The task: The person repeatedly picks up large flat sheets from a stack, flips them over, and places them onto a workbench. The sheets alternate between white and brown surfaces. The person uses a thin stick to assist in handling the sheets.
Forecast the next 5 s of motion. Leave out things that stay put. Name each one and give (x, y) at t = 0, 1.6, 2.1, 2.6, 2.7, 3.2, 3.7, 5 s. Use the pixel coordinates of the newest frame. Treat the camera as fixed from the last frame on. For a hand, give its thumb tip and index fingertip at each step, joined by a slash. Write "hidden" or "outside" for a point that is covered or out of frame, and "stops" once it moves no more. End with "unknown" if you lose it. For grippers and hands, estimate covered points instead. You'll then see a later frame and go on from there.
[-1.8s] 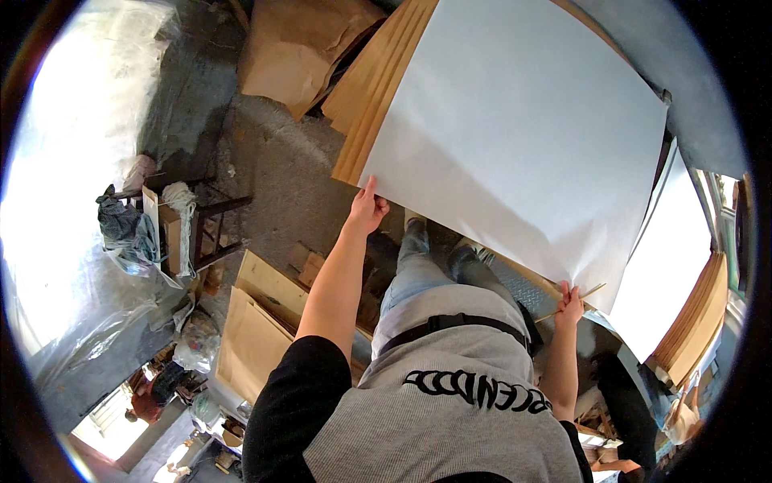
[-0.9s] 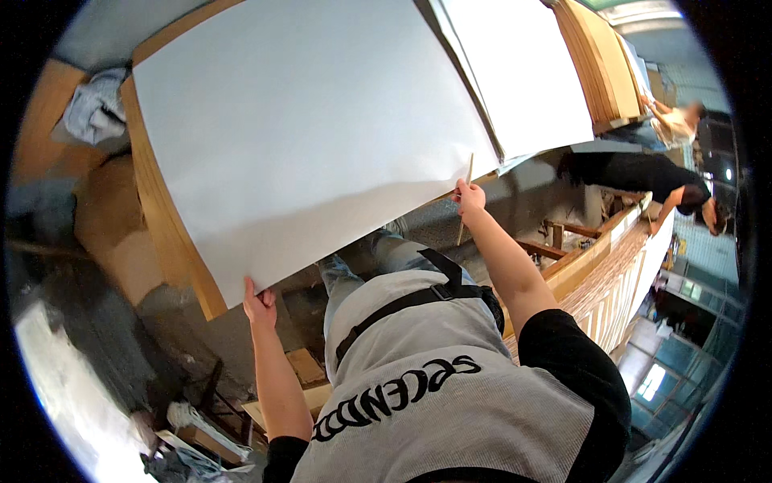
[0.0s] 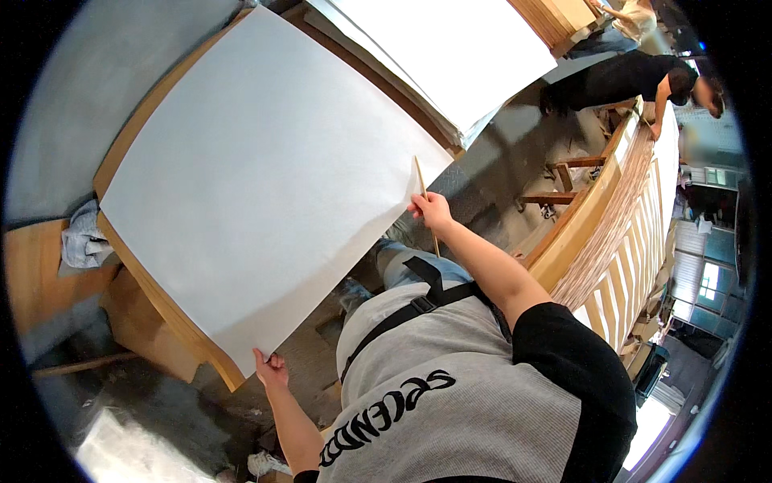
large white sheet with brown backing sheets: (265, 181) (514, 151) hidden hidden outside (519, 413) (517, 406) (518, 393)
thin wooden stick: (426, 203) (578, 272) outside outside outside (389, 438) (383, 427) (383, 433)
right hand: (413, 196)/(413, 203) (575, 258)/(562, 272) outside outside outside (398, 445)/(397, 439) (390, 432)/(388, 427) (392, 436)/(390, 431)

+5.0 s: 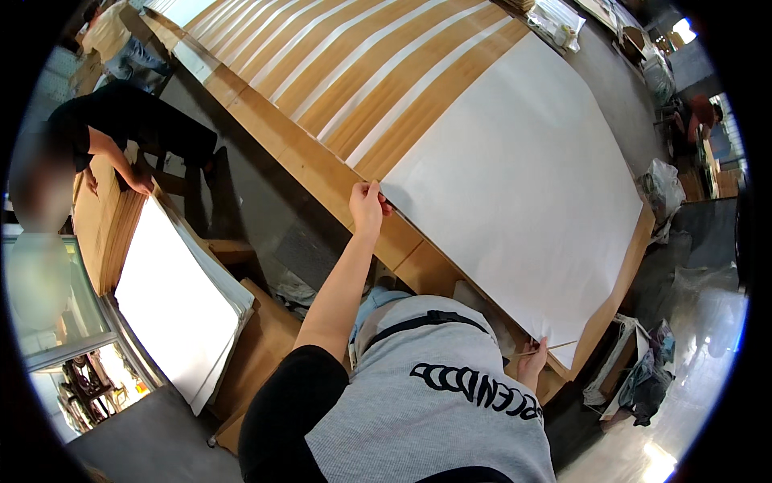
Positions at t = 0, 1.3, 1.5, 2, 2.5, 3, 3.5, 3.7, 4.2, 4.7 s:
large white sheet with brown backing sheets: (513, 187) (594, 265) (589, 268) (593, 264) (595, 263) (592, 260) (593, 261) (592, 260) (587, 221) (582, 197)
thin wooden stick: (540, 349) (548, 338) (546, 347) (549, 336) (547, 330) (546, 326) (547, 330) (546, 330) (550, 329) (555, 328)
left hand: (375, 181)/(377, 188) (445, 260)/(471, 241) (444, 258)/(469, 239) (443, 257)/(467, 237) (442, 257)/(466, 237) (442, 258)/(466, 238) (443, 257)/(466, 236) (443, 259)/(466, 238) (453, 261)/(471, 237) (452, 265)/(469, 241)
right hand: (547, 339)/(542, 339) (543, 337)/(546, 329) (540, 342)/(538, 343) (539, 340)/(538, 339) (541, 335)/(542, 330) (541, 332)/(542, 328) (543, 333)/(543, 329) (541, 334)/(542, 329) (544, 350)/(543, 349) (552, 329)/(558, 324)

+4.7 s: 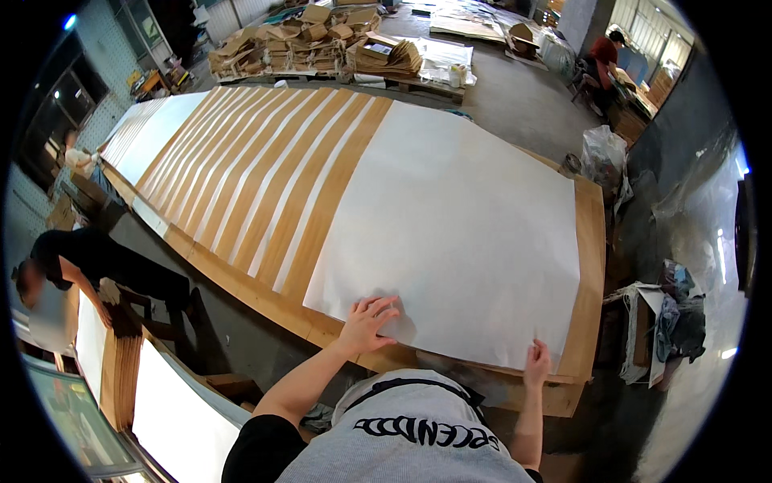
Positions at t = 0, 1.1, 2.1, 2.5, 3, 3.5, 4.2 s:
large white sheet with brown backing sheets: (452, 235) (492, 264) (411, 349) (411, 349) hidden hidden hidden
thin wooden stick: (536, 348) (540, 362) (505, 340) (344, 451) outside outside outside
left hand: (393, 341)/(397, 315) (355, 315)/(348, 292) (387, 452)/(381, 448) outside outside/(438, 482) outside (512, 462)/(509, 461)
right hand: (533, 350)/(538, 343) (539, 366)/(542, 358) (504, 347)/(499, 345) (347, 454)/(345, 448) outside outside outside

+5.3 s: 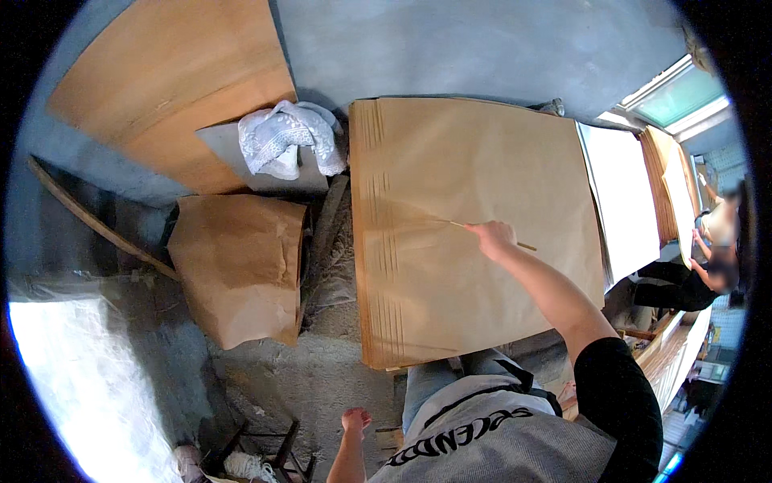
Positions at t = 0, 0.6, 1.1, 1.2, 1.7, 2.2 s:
thin wooden stick: (489, 234) (473, 240) (477, 252) (461, 260) (465, 275) (511, 288)
bunch of large brown paper sheets: (476, 223) (478, 226) (486, 226) (486, 225) (480, 227) (489, 244)
left hand: (359, 405)/(362, 406) (395, 353)/(395, 337) (402, 355)/(406, 336) (400, 356)/(404, 337) (381, 311)/(382, 302) (388, 284)/(384, 282)
right hand: (471, 237)/(458, 229) (462, 242)/(447, 236) (465, 248)/(454, 242) (456, 255)/(444, 249) (455, 273)/(443, 264) (505, 285)/(501, 279)

